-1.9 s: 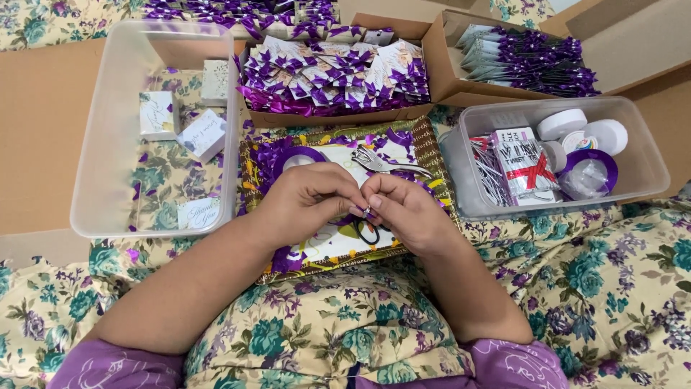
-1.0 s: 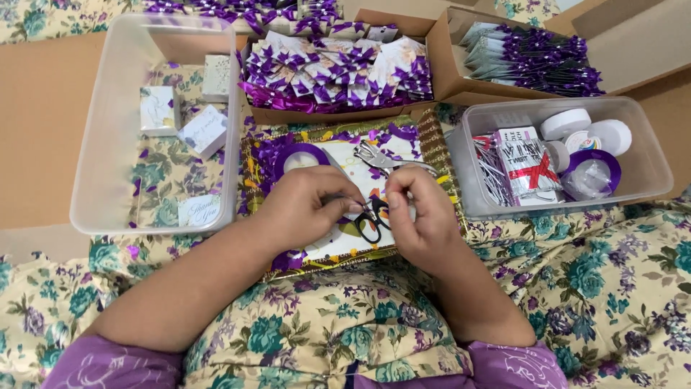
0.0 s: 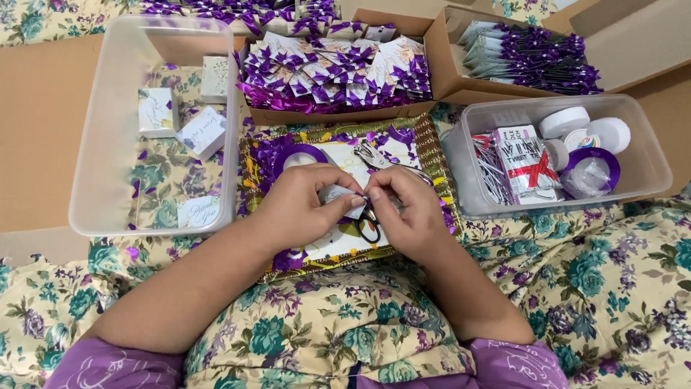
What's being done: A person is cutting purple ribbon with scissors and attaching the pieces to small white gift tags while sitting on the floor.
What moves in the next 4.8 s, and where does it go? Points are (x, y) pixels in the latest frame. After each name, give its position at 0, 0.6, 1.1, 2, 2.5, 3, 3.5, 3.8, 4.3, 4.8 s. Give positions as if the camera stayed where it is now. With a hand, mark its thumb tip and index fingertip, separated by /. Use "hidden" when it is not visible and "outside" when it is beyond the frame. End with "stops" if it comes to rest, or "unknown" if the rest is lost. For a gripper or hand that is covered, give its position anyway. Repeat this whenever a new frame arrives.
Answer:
white gift tag with purple bow: (344, 202) (344, 200) (345, 199) (347, 202) (359, 201) (360, 197) (364, 196) (363, 196) (361, 189) (548, 39)
left hand: (351, 202)/(356, 198) (347, 198)/(354, 191) (349, 198)/(358, 189) (361, 202)/(368, 170) (358, 205)/(378, 170) (352, 202)/(368, 169) (353, 202)/(367, 169) (353, 201)/(367, 169) (351, 191)/(366, 162) (349, 179)/(353, 139)
right hand: (375, 186)/(368, 193) (372, 194)/(362, 192) (367, 199)/(368, 192) (388, 193)/(372, 205) (382, 191)/(380, 214) (382, 188)/(373, 203) (397, 188)/(375, 196) (388, 189)/(377, 205) (384, 182)/(372, 181) (577, 51)/(584, 33)

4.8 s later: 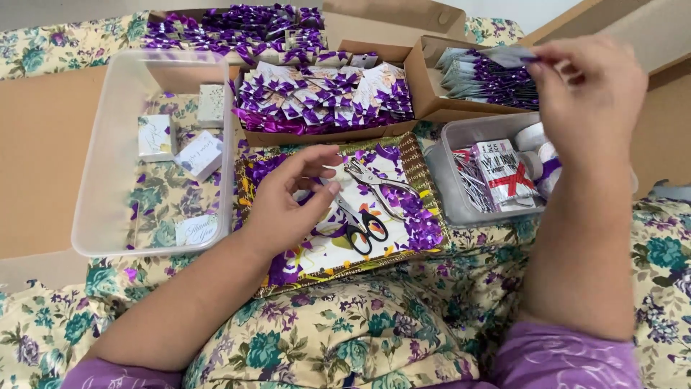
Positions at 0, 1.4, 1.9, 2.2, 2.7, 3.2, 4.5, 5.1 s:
roll of purple ribbon: (303, 191) (303, 191) (303, 191) (303, 191) (303, 191) (318, 183) (313, 178) (313, 178)
left hand: (335, 191)/(337, 152) (334, 193)/(338, 156) (291, 156)/(305, 123) (272, 154)/(290, 112) (295, 152)/(300, 109) (302, 161)/(325, 127) (340, 210)/(344, 209) (337, 207)/(344, 211)
right hand: (538, 66)/(542, 50) (495, 69)/(485, 64) (506, 51)/(494, 33) (366, 186)/(363, 187) (324, 250)/(328, 249) (368, 221)/(366, 205) (356, 199)/(353, 186) (373, 186)/(359, 189)

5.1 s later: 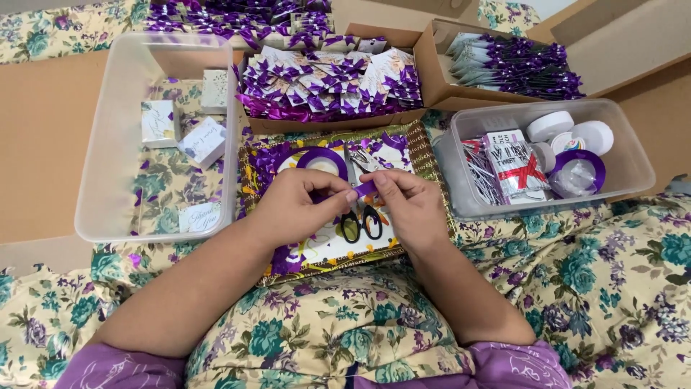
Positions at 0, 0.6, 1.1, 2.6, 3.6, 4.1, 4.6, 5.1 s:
black-handled scissors: (360, 214) (360, 214) (360, 214) (360, 214) (372, 203) (386, 206) (388, 222) (384, 231)
left hand: (345, 198)/(352, 202) (340, 169)/(353, 187) (348, 200)/(355, 166) (353, 209)/(367, 191) (328, 175)/(342, 153) (328, 175)/(338, 144) (346, 211)/(360, 192) (346, 225)/(360, 208)
right hand: (381, 178)/(367, 181) (376, 182)/(381, 165) (378, 182)/(383, 158) (373, 189)/(382, 162) (387, 228)/(385, 200) (415, 249)/(400, 207) (409, 254)/(391, 217) (404, 276)/(381, 230)

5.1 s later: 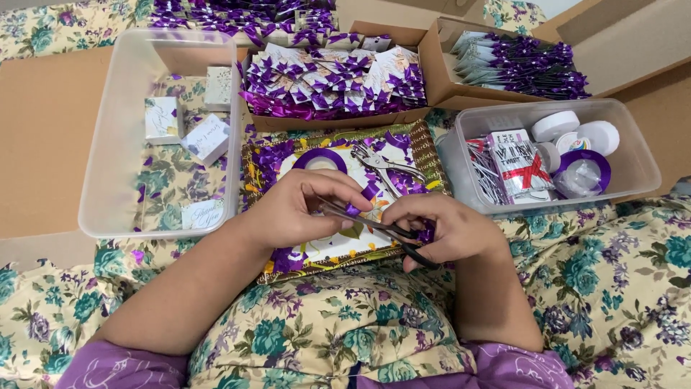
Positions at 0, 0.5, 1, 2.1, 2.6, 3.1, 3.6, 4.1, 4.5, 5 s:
black-handled scissors: (387, 229) (409, 229) (413, 160) (401, 163) (415, 161) (408, 196) (414, 169) (383, 197) (370, 201) (370, 206)
cut piece of purple ribbon: (362, 200) (358, 178) (370, 170) (358, 203) (358, 191) (355, 190) (355, 194) (348, 184) (341, 193) (335, 195)
left hand: (348, 222)/(363, 206) (354, 213)/(367, 184) (357, 224)/(373, 182) (351, 204)/(361, 198) (349, 190)/(353, 183) (348, 190)/(352, 181) (353, 197)/(360, 188) (344, 186)/(347, 185) (346, 196)/(350, 196) (346, 200)/(346, 199)
right hand: (406, 274)/(383, 228) (406, 271)/(391, 219) (364, 191)/(389, 168) (364, 202)/(379, 176) (368, 195)/(385, 173) (372, 209)/(388, 183) (369, 197)/(386, 179) (358, 214)/(380, 183) (362, 224)/(380, 193) (366, 236)/(381, 200)

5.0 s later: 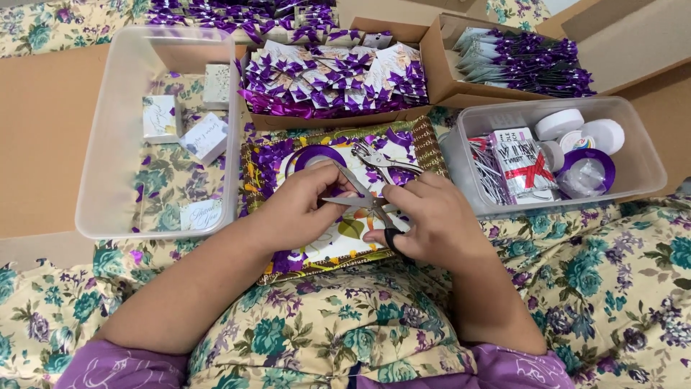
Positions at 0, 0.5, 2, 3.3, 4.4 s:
black-handled scissors: (373, 204) (375, 200) (382, 190) (382, 211) (382, 211)
cut piece of purple ribbon: (337, 192) (337, 189) (353, 186) (356, 203) (365, 195)
left hand: (348, 198)/(348, 197) (345, 198)/(352, 191) (355, 195)/(357, 169) (357, 217)/(370, 185) (356, 204)/(354, 193)
right hand: (368, 235)/(383, 198) (373, 222)/(391, 199) (393, 229)/(396, 188) (369, 208)/(366, 207) (367, 209)/(372, 201)

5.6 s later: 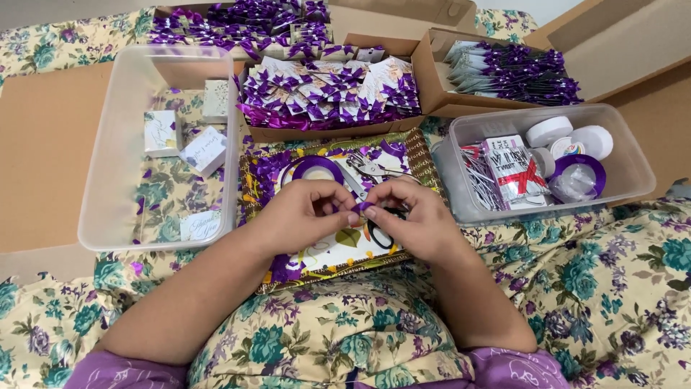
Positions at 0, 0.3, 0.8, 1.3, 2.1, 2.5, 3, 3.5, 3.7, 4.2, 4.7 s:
cut piece of purple ribbon: (361, 206) (356, 199) (353, 196) (349, 197) (352, 199) (353, 198) (350, 202) (352, 203) (354, 201) stops
left hand: (350, 221)/(351, 215) (347, 207)/(347, 199) (347, 207)/(346, 199) (340, 208)/(342, 201) (341, 210)/(345, 200) (342, 212)/(350, 190) (346, 214)/(350, 196) (344, 214)/(347, 200) (344, 214)/(345, 197) (343, 206)/(343, 193) (344, 206)/(346, 193)
right hand: (369, 216)/(369, 208) (357, 211)/(367, 203) (365, 194)/(363, 193) (356, 206)/(356, 201) (353, 209)/(359, 198) (360, 208)/(360, 202) (358, 208)/(355, 203) (359, 208)/(357, 201) (390, 192)/(391, 178) (478, 187)/(476, 167) (485, 186)/(469, 167)

